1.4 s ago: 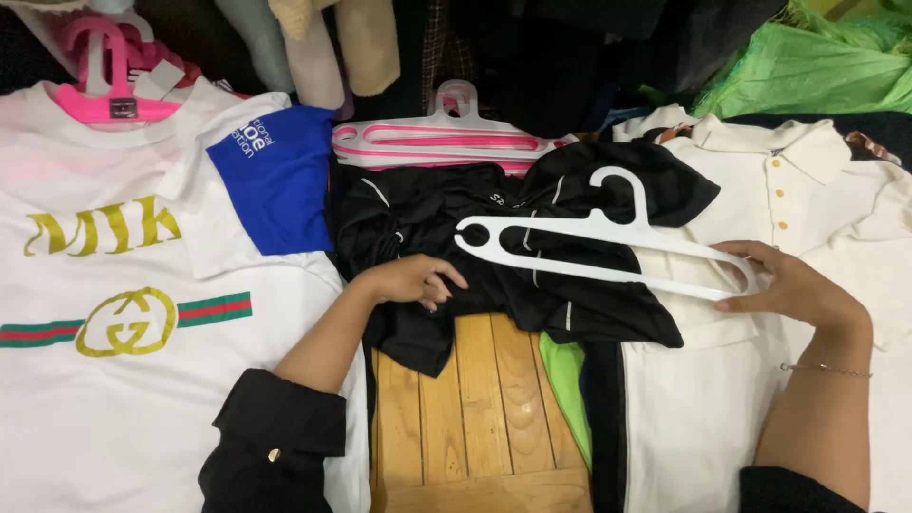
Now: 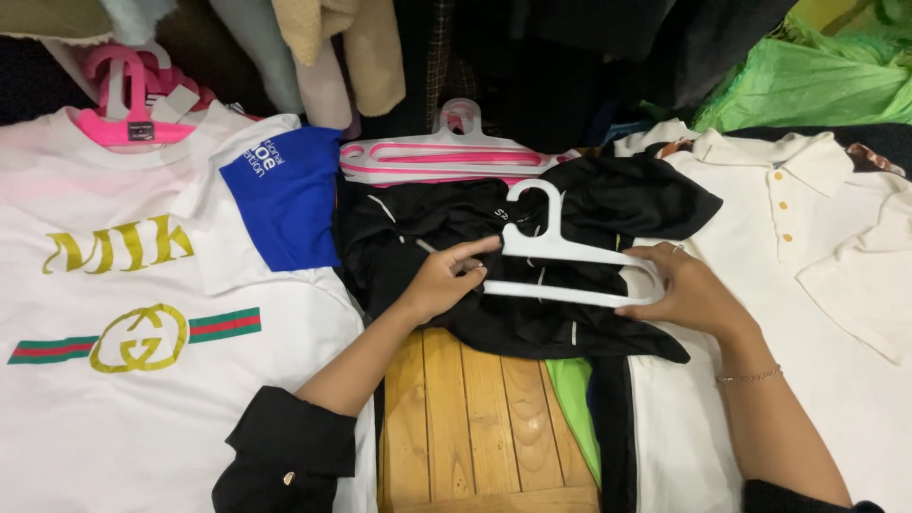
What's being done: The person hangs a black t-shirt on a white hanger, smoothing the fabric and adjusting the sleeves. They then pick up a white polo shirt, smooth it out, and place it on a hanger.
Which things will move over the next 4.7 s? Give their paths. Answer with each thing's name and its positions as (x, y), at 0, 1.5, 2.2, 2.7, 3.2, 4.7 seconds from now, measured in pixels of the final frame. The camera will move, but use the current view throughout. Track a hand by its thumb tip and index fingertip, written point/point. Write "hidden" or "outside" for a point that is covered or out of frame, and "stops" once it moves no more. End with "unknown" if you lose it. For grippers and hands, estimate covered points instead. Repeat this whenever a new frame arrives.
white plastic hanger: (539, 259) (534, 248) (530, 252) (567, 235) (564, 240) (548, 246)
left hand: (482, 271)/(497, 239) (474, 241)/(476, 215) (470, 216)/(468, 213) (509, 224)/(510, 198) (487, 233)/(497, 226) (462, 239)/(464, 212)
right hand: (622, 313)/(625, 252) (588, 305)/(608, 246) (581, 308)/(600, 249) (592, 290)/(630, 238) (591, 295)/(626, 243) (590, 303)/(613, 247)

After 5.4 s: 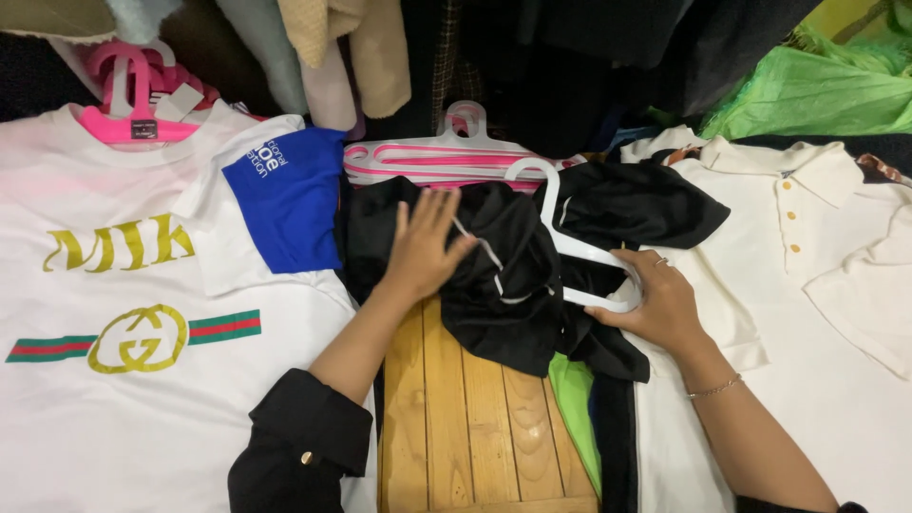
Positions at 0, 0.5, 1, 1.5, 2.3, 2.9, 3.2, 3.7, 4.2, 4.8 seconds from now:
white plastic hanger: (550, 254) (542, 258) (556, 240) (565, 240) (556, 244) (541, 257) (531, 266) (519, 263) (517, 281) (556, 356)
left hand: (475, 239)/(457, 188) (490, 223)/(497, 212) (358, 197)/(359, 164) (442, 236)/(404, 228) (460, 242)/(445, 187) (481, 242)/(493, 188) (448, 283)/(446, 196) (437, 242)/(423, 241) (441, 256)/(421, 253) (487, 305)/(465, 302)
right hand: (589, 311)/(617, 253) (584, 317)/(605, 256) (593, 300)/(623, 246) (594, 295)/(628, 248) (590, 304)/(617, 248) (581, 314)/(606, 253) (578, 322)/(598, 259) (590, 239)/(583, 250) (541, 230)/(539, 232) (528, 213)/(529, 215)

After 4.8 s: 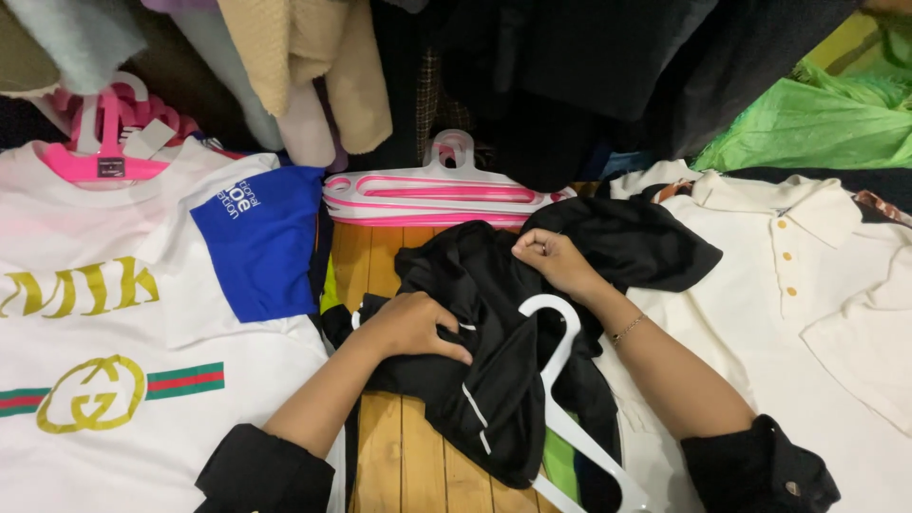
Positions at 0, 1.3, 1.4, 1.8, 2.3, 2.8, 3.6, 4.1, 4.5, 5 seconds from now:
black sports t-shirt: (506, 321) (499, 326) (499, 327) (501, 321) (498, 319) (499, 298) (518, 276) (523, 286) (518, 292) (518, 298)
white plastic hanger: (544, 413) (534, 400) (533, 404) (531, 381) (538, 395) (547, 342) hidden hidden hidden hidden
left hand: (472, 356)/(449, 351) (469, 345)/(443, 343) (471, 349)/(446, 346) (463, 326)/(441, 336) (474, 342)/(451, 347) (411, 287)/(389, 299) (383, 234)/(356, 266) (393, 235)/(374, 270) (401, 248)/(390, 270) (408, 256)/(389, 277)
right hand: (519, 249)/(520, 251) (505, 301)/(502, 298) (506, 297)/(504, 292) (526, 247)/(527, 244) (499, 271)/(500, 267) (578, 279)/(578, 225) (711, 236)/(749, 265) (558, 303)/(551, 282) (531, 278)/(528, 275) (434, 395)/(433, 398)

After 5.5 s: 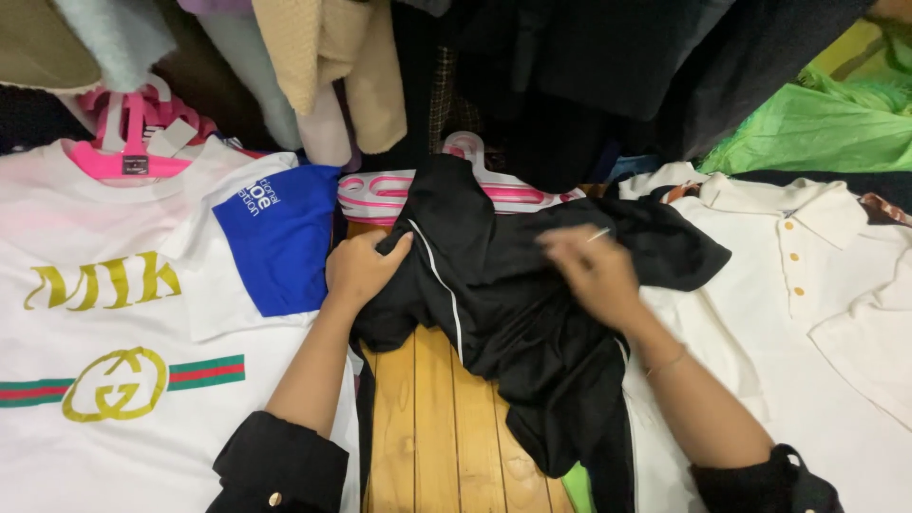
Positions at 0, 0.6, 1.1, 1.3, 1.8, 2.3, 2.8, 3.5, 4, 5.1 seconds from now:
black sports t-shirt: (524, 296) (525, 301) (520, 299) (523, 298) (536, 303) (536, 305) (535, 299) (530, 309) (525, 316) (529, 319)
left hand: (410, 235)/(386, 266) (408, 238)/(385, 267) (410, 237)/(388, 270) (406, 231)/(386, 265) (424, 253)/(401, 279) (413, 237)/(417, 238) (375, 218)/(384, 210) (481, 301)/(498, 269) (459, 279)/(457, 273) (459, 313)/(461, 244)
right hand: (548, 250)/(542, 243) (545, 286)/(540, 288) (600, 244)/(616, 233) (630, 238)/(630, 238) (675, 243)/(690, 220) (557, 310)/(556, 256) (561, 316)/(554, 252) (558, 331)/(545, 279) (570, 318)/(564, 258) (511, 324)/(488, 303)

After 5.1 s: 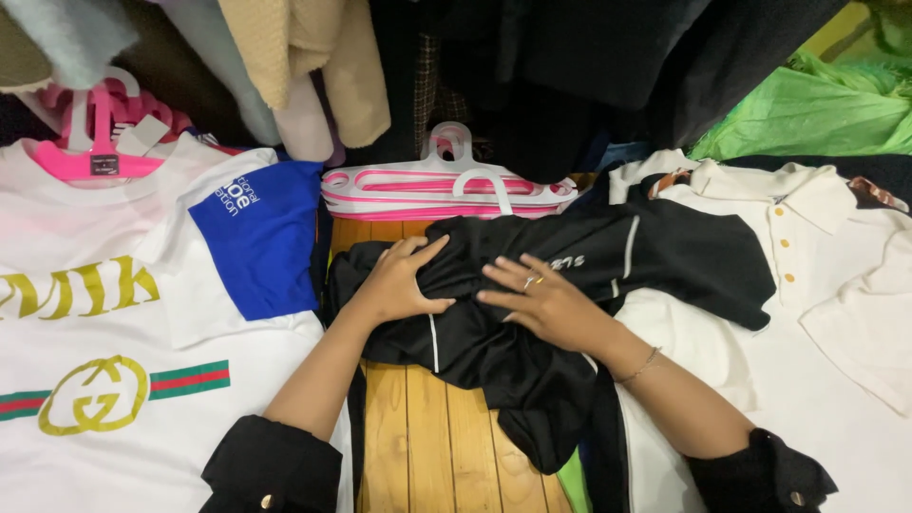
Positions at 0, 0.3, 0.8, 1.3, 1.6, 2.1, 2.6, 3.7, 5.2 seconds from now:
white plastic hanger: (502, 242) (496, 239) (552, 216) (521, 227) (511, 224) (499, 214) (523, 221) (516, 228) (510, 230)
left hand: (449, 308)/(449, 238) (435, 308)/(438, 233) (402, 269)/(394, 216) (448, 293)/(443, 225) (442, 288)/(433, 223) (434, 282)/(428, 225) (430, 267)/(443, 257) (414, 262)/(414, 220) (415, 284)/(408, 225)
right hand: (502, 318)/(478, 298) (561, 288)/(557, 224) (618, 274)/(623, 207) (593, 285)/(598, 215) (601, 259)/(599, 224) (627, 242)/(630, 229) (602, 273)/(616, 207) (605, 277)/(616, 212) (618, 276)/(627, 203)

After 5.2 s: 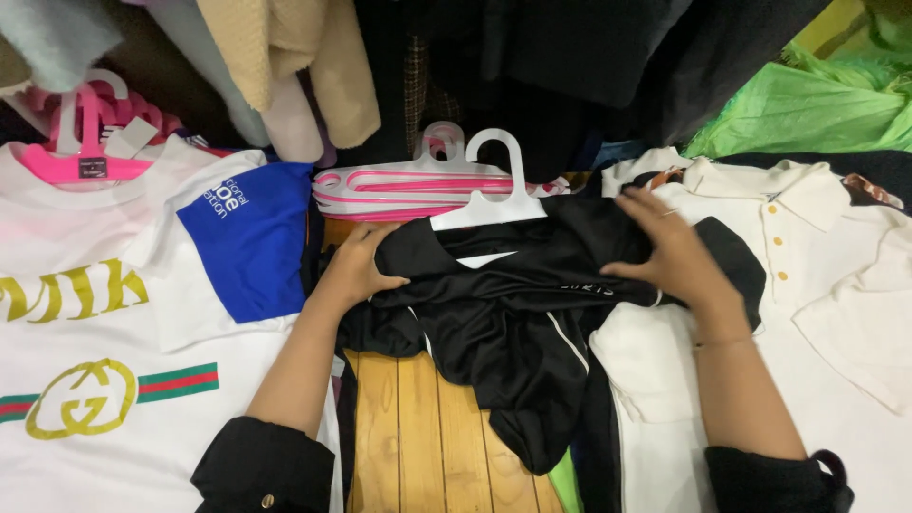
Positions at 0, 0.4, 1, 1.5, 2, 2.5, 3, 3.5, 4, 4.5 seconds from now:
black sports t-shirt: (516, 306) (515, 308) (477, 321) (343, 353) (223, 341) (176, 344) (173, 344) (166, 353) (172, 347) (180, 341)
white plastic hanger: (499, 228) (503, 238) (439, 235) (218, 255) outside (11, 170) (31, 174) stops
left hand: (404, 283)/(397, 223) (412, 298)/(406, 238) (307, 298)/(237, 224) (73, 359)/(107, 339) outside/(20, 316) outside outside outside outside outside
right hand: (606, 273)/(615, 199) (596, 273)/(596, 206) (540, 281)/(540, 212) (362, 266)/(331, 199) (176, 217)/(152, 142) (168, 205)/(160, 135) (159, 220)/(166, 157) stops

